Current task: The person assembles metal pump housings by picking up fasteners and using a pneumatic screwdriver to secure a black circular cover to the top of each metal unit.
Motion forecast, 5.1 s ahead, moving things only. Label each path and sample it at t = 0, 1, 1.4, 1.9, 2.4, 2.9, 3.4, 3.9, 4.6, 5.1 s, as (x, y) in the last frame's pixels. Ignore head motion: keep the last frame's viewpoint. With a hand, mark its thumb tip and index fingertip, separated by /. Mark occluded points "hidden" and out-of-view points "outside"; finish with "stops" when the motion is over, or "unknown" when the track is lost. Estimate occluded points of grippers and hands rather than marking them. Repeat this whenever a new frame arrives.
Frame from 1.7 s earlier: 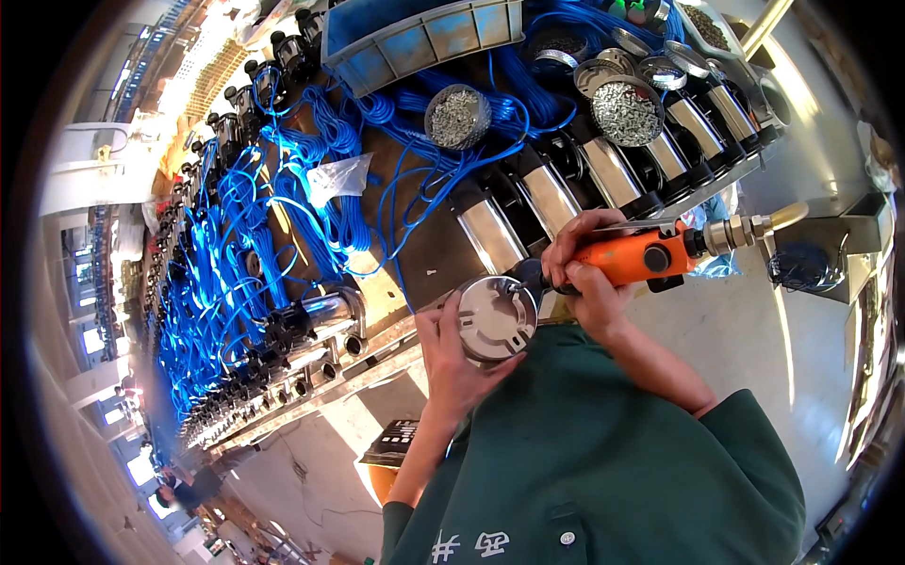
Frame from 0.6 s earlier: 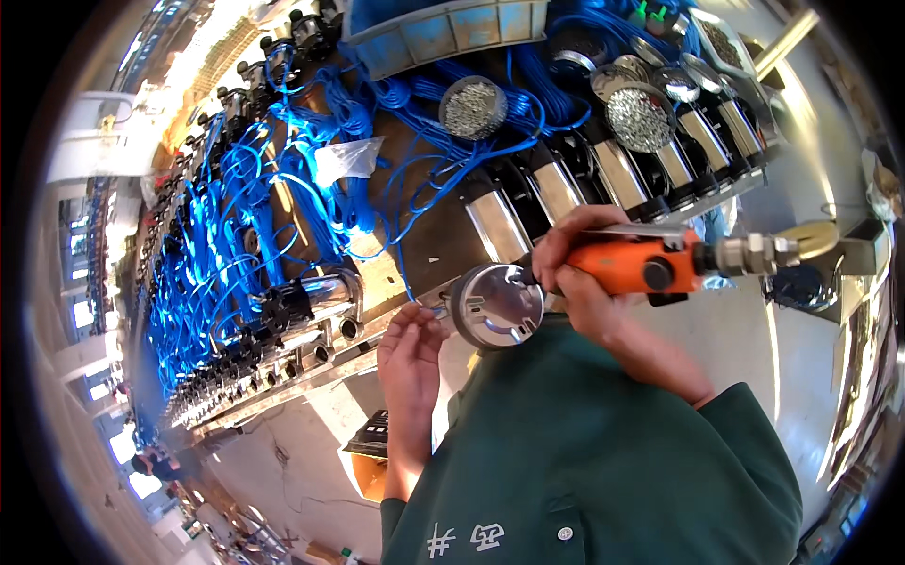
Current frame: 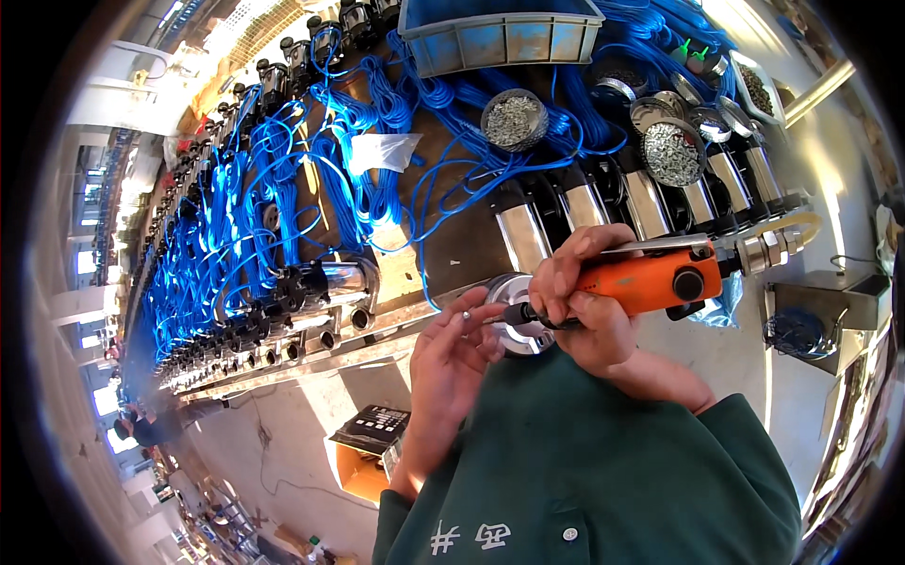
orange pneumatic screwdriver: (651, 281) (597, 317) (585, 333) (695, 318) (706, 347) (648, 365) (643, 357) (602, 197) (557, 224) (557, 224)
steel pump with blue cable: (515, 311) (515, 311) (515, 311) (515, 311) (515, 311) (524, 312) (540, 311) (523, 300) (389, 269) (397, 260)
left hand: (459, 312)/(478, 294) (441, 319)/(443, 299) (453, 313)/(469, 306) (506, 320)/(524, 323) (535, 332)/(549, 344) (531, 359)/(537, 293) (540, 339)/(543, 274) (525, 344)/(527, 277) (420, 336)/(428, 328) (423, 294)/(428, 304)
right hand: (561, 297)/(591, 248) (540, 316)/(553, 293) (539, 324)/(543, 282) (632, 325)/(643, 269) (653, 362)/(670, 322) (590, 365)/(612, 344) (579, 356)/(593, 321) (570, 183)/(561, 192) (383, 282)/(390, 249) (519, 300)/(521, 263)

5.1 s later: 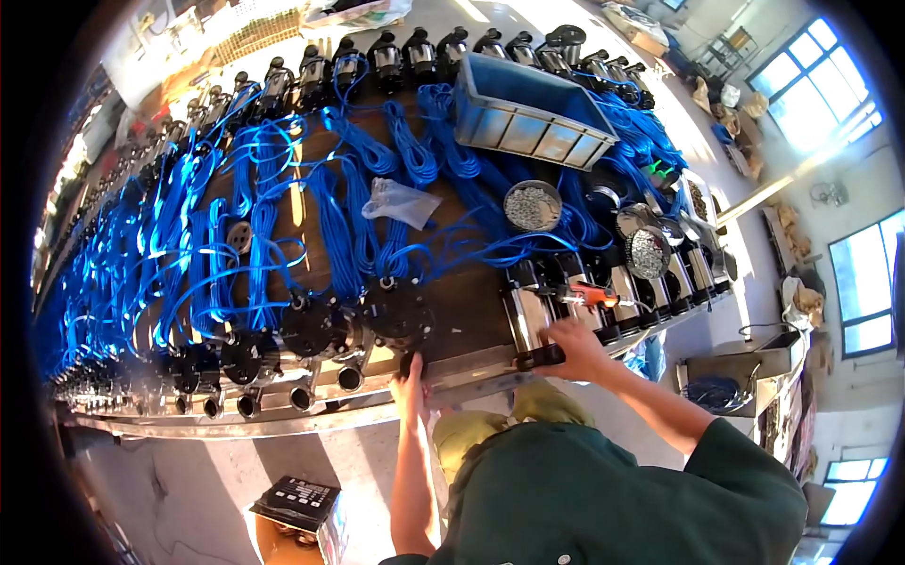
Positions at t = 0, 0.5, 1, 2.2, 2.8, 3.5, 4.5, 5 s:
orange pneumatic screwdriver: (590, 295) (590, 295) (590, 295) (590, 295) (590, 295) (590, 295) (560, 283) (707, 304)
steel pump with blue cable: (532, 319) (522, 395) (561, 354) (581, 352) (587, 349) stops
left hand: (416, 358)/(415, 370) (439, 335)/(465, 332) (489, 364)/(493, 369) (596, 390)/(597, 376) (606, 373)/(582, 321) (602, 375)/(586, 320) (539, 295)/(533, 278) (668, 278)/(667, 269)
right hand: (534, 365)/(539, 333) (592, 368)/(586, 359) (608, 321)/(601, 325) (678, 329)/(680, 318) (680, 320)/(683, 312) (670, 323)/(678, 311) (661, 312)/(652, 307) (705, 288)/(688, 276)

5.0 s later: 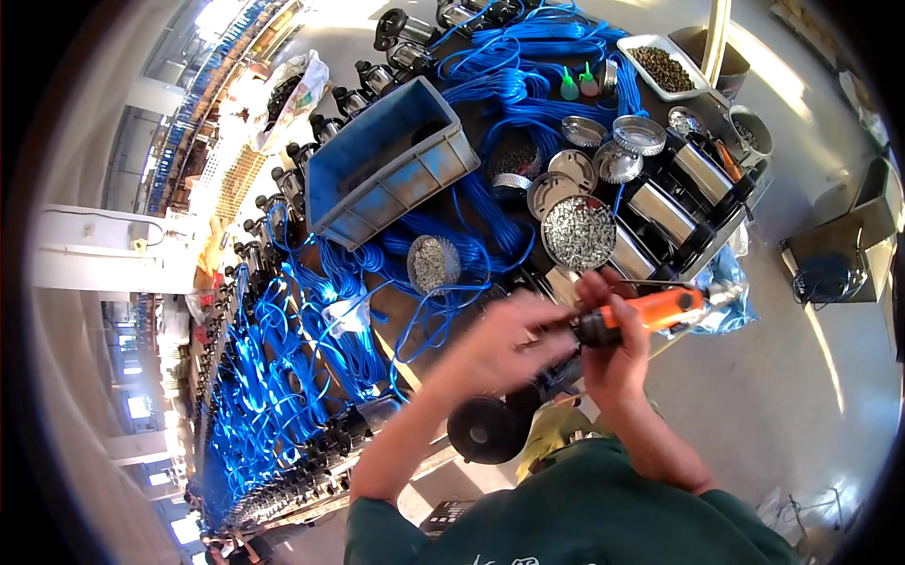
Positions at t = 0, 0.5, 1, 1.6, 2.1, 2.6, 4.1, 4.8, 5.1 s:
orange pneumatic screwdriver: (653, 309) (809, 338) (739, 326) (587, 385) (530, 478) (529, 455) (476, 383) (499, 499) (506, 501)
left hand: (544, 321)/(549, 299) (419, 263)/(421, 259) (404, 276)/(411, 274) (397, 271)/(406, 271) (408, 424)/(426, 432) (431, 422)/(450, 427) (514, 455)/(448, 430) (438, 474)/(448, 471) (451, 474)/(465, 475)
right hand: (623, 300)/(607, 274) (777, 311)/(791, 270) (684, 312)/(704, 255) (492, 406)/(488, 359) (449, 489)/(425, 459) (448, 464)/(432, 446) (432, 413)/(412, 396) (448, 508)/(425, 489) (456, 508)/(430, 489)

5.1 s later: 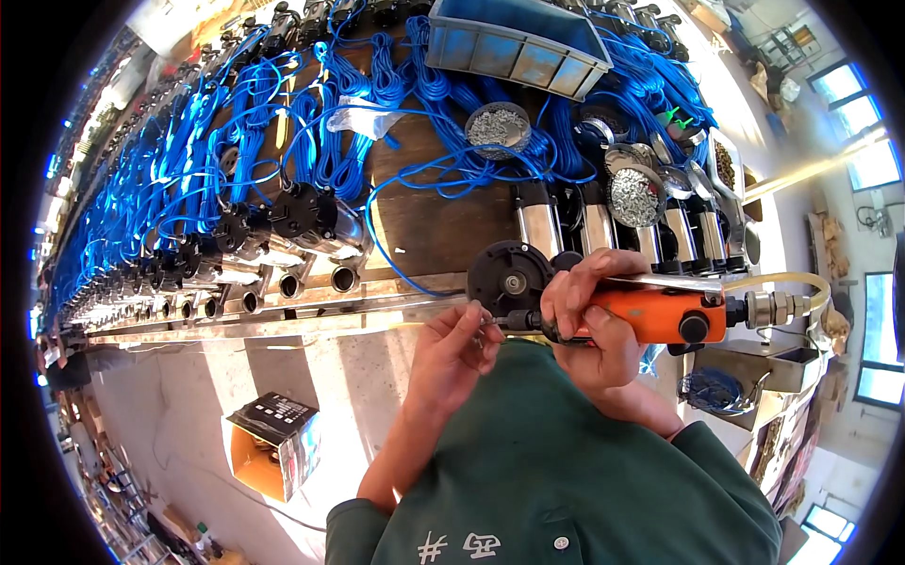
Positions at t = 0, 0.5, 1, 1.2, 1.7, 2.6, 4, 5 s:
orange pneumatic screwdriver: (659, 314) (630, 330) (594, 326) (585, 328) (605, 332) (644, 260) (670, 278) (712, 317)
left hand: (469, 307)/(485, 317) (488, 317)/(498, 333) (488, 309)/(476, 319) (488, 310)/(477, 319) (451, 306)/(455, 302) (475, 260)/(493, 279) (433, 257)/(450, 248) (517, 268)/(536, 283)
right hand: (583, 312)/(610, 258) (562, 320)/(578, 285) (532, 317)/(531, 294) (523, 320)/(523, 305) (539, 321)/(537, 286) (572, 262)/(579, 206) (584, 256)/(619, 206) (642, 296)/(663, 282)

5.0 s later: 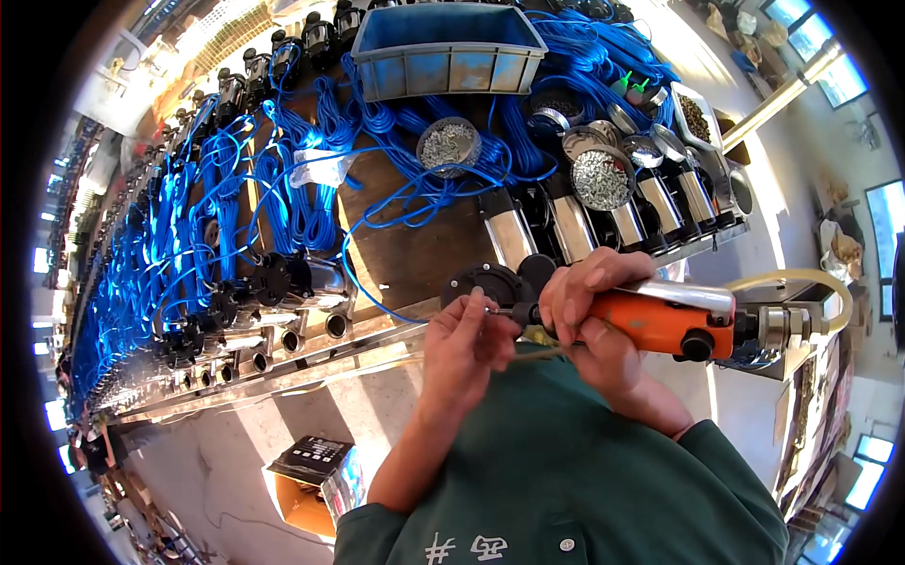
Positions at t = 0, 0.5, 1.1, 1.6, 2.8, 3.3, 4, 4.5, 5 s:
orange pneumatic screwdriver: (662, 321) (642, 326) (590, 317) (580, 317) (530, 298) (498, 306) (563, 297) (678, 285) (618, 266)
left hand: (473, 293)/(495, 303) (513, 341)/(510, 325) (460, 316)/(449, 313) (417, 323)/(437, 310) (410, 319)/(412, 304) (429, 310)/(439, 314) (436, 311)/(450, 312) (500, 274)/(507, 289) (491, 277)/(477, 251)
right hand: (577, 313)/(596, 295) (574, 319)/(590, 290) (536, 319)/(537, 286) (508, 325)/(512, 268) (473, 308)/(460, 265) (452, 312)/(432, 286) (492, 309)/(478, 246) (615, 282)/(616, 221) (564, 267)/(571, 229)

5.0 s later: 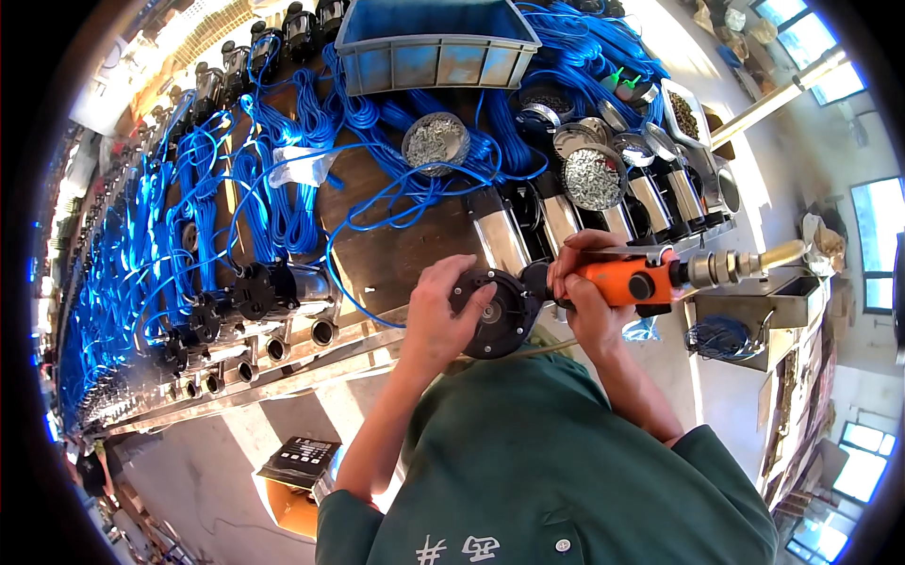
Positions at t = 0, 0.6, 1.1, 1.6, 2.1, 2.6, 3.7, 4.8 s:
orange pneumatic screwdriver: (622, 280) (636, 308) (614, 342) (627, 339) (615, 336) (669, 314) (686, 282) (711, 332)
round shiny metal cap: (537, 117) (537, 117) (537, 117) (537, 117) (545, 119) (552, 96) (548, 297) (591, 280)
left hand: (488, 286)/(474, 259) (497, 284)/(489, 262) (502, 280)/(496, 262) (546, 159)/(550, 144) (526, 119)/(544, 99) (529, 109)/(534, 95) (535, 340)/(523, 271) (583, 171)/(586, 168)
right hand: (567, 279)/(576, 241) (573, 294)/(576, 256) (581, 329)/(585, 307) (594, 336)/(597, 311) (586, 344)/(582, 319) (632, 320)/(632, 290) (666, 281)/(659, 257) (692, 316)/(693, 300)

